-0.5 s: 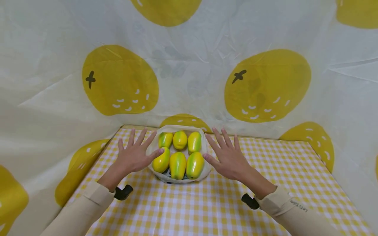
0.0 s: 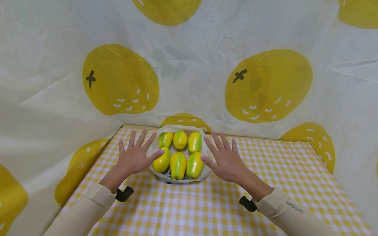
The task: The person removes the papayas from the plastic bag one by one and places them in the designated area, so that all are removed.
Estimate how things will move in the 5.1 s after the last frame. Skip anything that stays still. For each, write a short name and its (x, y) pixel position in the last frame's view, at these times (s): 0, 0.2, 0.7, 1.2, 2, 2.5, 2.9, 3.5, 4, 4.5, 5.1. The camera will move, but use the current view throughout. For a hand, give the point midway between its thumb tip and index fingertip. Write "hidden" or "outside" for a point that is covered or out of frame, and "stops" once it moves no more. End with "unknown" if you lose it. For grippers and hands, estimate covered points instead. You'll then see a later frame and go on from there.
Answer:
yellow-green papaya: (195, 165) (195, 165) (195, 165) (195, 165) (195, 165) (195, 165) (195, 165) (194, 165) (195, 165) (199, 163) (206, 159)

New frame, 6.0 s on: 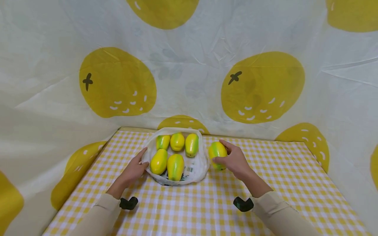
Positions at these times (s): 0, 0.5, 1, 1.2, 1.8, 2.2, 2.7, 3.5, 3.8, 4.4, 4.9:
yellow-green papaya: (218, 155) (226, 153) (236, 151) (239, 150) (247, 149) (251, 149) (255, 150) (261, 152) (264, 153) (268, 155) (269, 156)
right hand: (220, 150) (228, 147) (237, 145) (240, 145) (250, 143) (253, 144) (257, 144) (263, 148) (266, 149) (271, 150) (273, 151)

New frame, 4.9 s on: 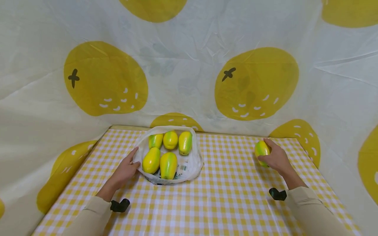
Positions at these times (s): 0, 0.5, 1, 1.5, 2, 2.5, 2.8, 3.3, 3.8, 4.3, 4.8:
right hand: (266, 149) (266, 149) (267, 151) (267, 152) (265, 147) (251, 142) (243, 142) (232, 144) (222, 148) (214, 151) (206, 155)

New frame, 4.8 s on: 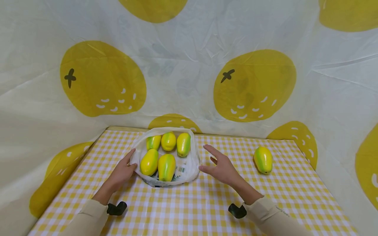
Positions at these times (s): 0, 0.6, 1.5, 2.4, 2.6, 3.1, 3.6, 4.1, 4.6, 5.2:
yellow-green papaya: (167, 167) (167, 167) (167, 167) (167, 167) (165, 167) (166, 167) (171, 166) (177, 164) (185, 161) (197, 156)
right hand: (205, 157) (195, 161) (179, 165) (166, 162) (165, 162) (166, 164) (170, 164) (176, 161) (185, 158) (199, 153)

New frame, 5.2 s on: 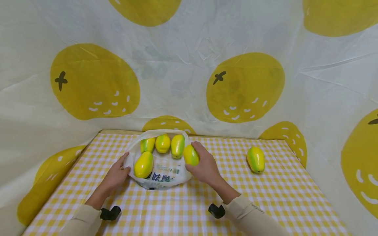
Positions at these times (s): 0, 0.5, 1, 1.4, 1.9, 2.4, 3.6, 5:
yellow-green papaya: (191, 157) (201, 155) (207, 153) (211, 152) (217, 151) (223, 150) (234, 151) (234, 155)
right hand: (193, 154) (202, 151) (209, 150) (213, 149) (219, 148) (225, 147) (237, 146) (237, 152)

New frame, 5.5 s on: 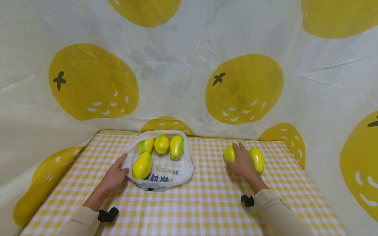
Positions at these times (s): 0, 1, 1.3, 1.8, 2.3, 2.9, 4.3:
right hand: (234, 152) (212, 150) (200, 153) (183, 157) (167, 160) (152, 160) (145, 164)

